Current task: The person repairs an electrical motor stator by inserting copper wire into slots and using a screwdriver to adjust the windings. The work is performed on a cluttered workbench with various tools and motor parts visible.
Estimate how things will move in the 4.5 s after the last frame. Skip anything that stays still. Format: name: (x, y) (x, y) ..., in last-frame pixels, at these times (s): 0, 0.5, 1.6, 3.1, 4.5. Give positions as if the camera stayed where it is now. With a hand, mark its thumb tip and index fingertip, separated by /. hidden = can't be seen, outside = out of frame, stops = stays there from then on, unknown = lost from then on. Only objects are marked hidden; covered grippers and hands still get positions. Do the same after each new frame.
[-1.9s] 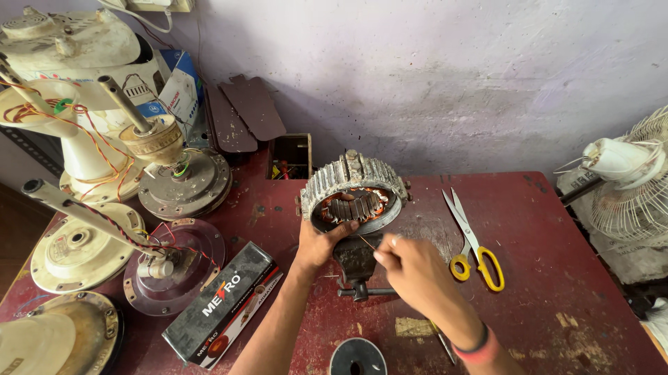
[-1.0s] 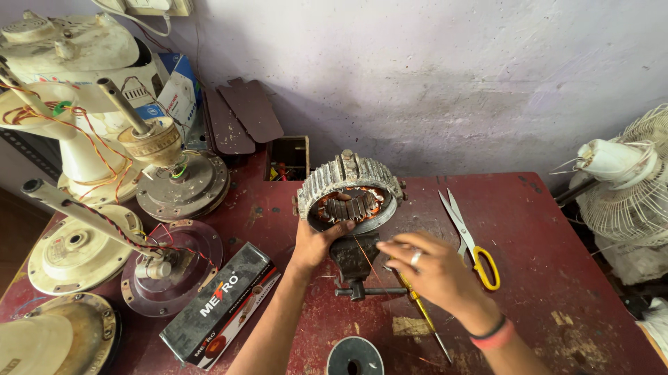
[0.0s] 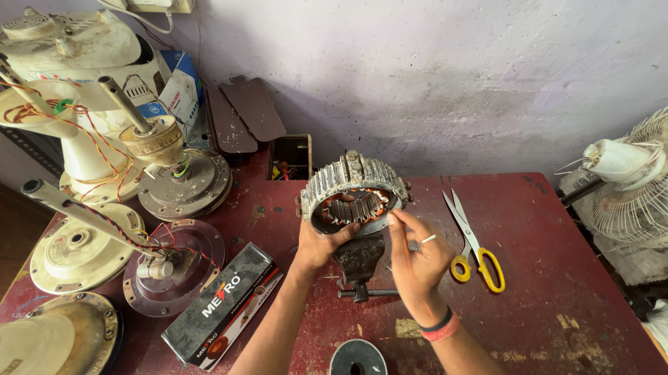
thin copper wire: (376, 220) (388, 269) (398, 263) (369, 259) (366, 258)
right hand: (393, 218)/(397, 210) (368, 218)/(372, 214) (372, 222)/(379, 217) (366, 213)/(369, 206) (362, 207)/(386, 170)

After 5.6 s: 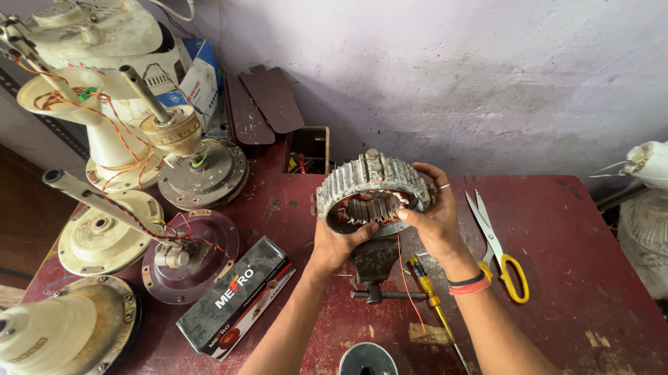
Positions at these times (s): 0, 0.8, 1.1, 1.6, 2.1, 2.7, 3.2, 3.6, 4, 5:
thin copper wire: (404, 273) (402, 271) (400, 268) (403, 273) (389, 248) (363, 233) (363, 228) (366, 224) (368, 223) (381, 229)
left hand: (379, 227)/(366, 202) (381, 228)/(366, 202) (380, 228)/(365, 203) (380, 230)/(366, 203) (381, 232)/(367, 205) (376, 231)/(365, 203) (377, 228)/(367, 202) (375, 228)/(367, 204) (357, 242)/(358, 205) (372, 195)/(379, 194)
right hand: (399, 210)/(414, 163) (401, 205)/(422, 164) (397, 208)/(419, 162) (439, 226)/(450, 204) (387, 254)/(388, 250) (368, 236)/(367, 232) (372, 225)/(372, 217) (374, 222)/(368, 219) (372, 220)/(371, 212) (381, 227)/(390, 238)

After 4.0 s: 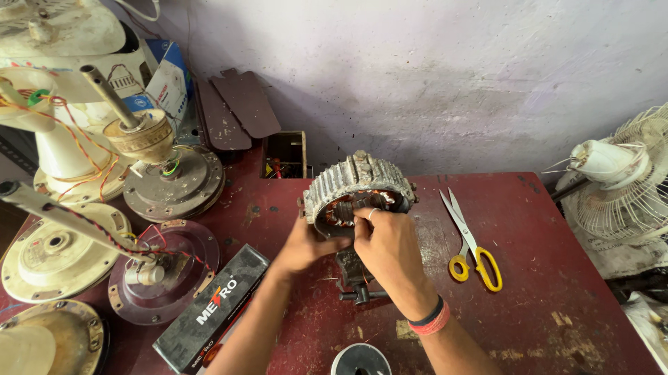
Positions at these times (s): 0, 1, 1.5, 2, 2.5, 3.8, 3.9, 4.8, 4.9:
thin copper wire: (354, 222) (368, 227) (371, 227) (372, 227) (349, 238) (357, 239) (355, 240) (364, 246) (363, 246)
left hand: (344, 242)/(343, 206) (355, 195)/(361, 194) (356, 197)/(364, 191) (354, 190)/(359, 181) (351, 192)/(352, 174) (333, 251)/(317, 184) (350, 241)/(328, 188) (364, 225)/(354, 206) (364, 225)/(355, 207)
right hand: (359, 219)/(356, 212) (368, 226)/(376, 236) (370, 224)/(382, 234) (370, 226)/(378, 238) (345, 245)/(353, 250) (359, 247)/(360, 239) (358, 244)/(360, 237) (367, 222)/(381, 162) (369, 218)/(376, 170)

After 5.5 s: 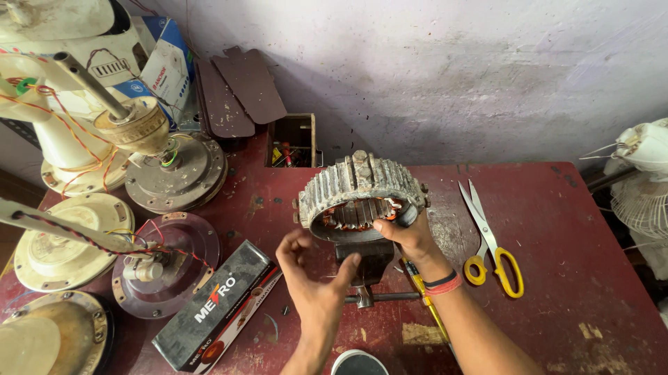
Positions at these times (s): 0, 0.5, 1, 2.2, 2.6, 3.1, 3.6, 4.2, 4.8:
thin copper wire: (363, 260) (363, 260) (365, 257) (363, 255) (363, 254) (364, 257) (365, 266) (375, 273) (370, 266)
left hand: (357, 258)/(307, 235) (362, 262)/(379, 260) (364, 265)/(380, 264) (361, 284)/(375, 275) (363, 286)/(376, 274) (365, 294)/(378, 281) (360, 319)/(376, 299) (333, 265)/(282, 229) (367, 237)/(359, 216)
right hand: (378, 225)/(378, 192) (377, 222)/(377, 193) (379, 224)/(379, 192) (379, 227)/(376, 192) (368, 233)/(367, 198) (371, 233)/(367, 204) (371, 235)/(371, 201) (380, 234)/(378, 201) (375, 228)/(374, 205)

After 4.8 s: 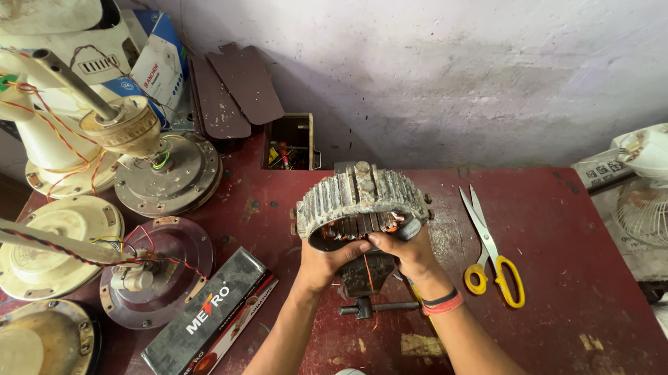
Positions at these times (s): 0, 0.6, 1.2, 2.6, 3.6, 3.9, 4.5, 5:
thin copper wire: (369, 277) (367, 276) (365, 275) (360, 276) (363, 288) (358, 271) (367, 295) (359, 269)
right hand: (375, 238)/(373, 213) (380, 240)/(374, 213) (381, 239)/(377, 210) (374, 240)/(372, 212) (418, 257)/(429, 243) (355, 288)/(367, 280) (382, 354)/(377, 357) (357, 289)/(370, 272)

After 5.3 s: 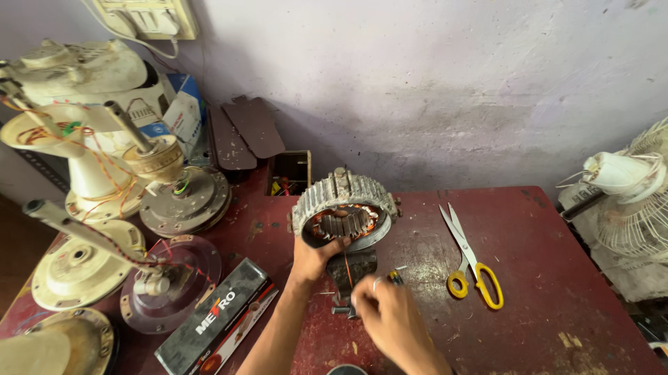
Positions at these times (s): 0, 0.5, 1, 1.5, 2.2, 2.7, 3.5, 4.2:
yellow-handled screwdriver: (403, 290) (417, 309) (501, 274) (410, 305) (394, 306) (390, 301) (379, 290) (376, 297)
right hand: (360, 299)/(357, 301) (416, 337)/(428, 329) (463, 280)/(459, 268) (387, 286)/(397, 281) (379, 287)/(377, 279) (375, 277)/(373, 272) (369, 265)/(368, 260) (369, 274)/(368, 270)

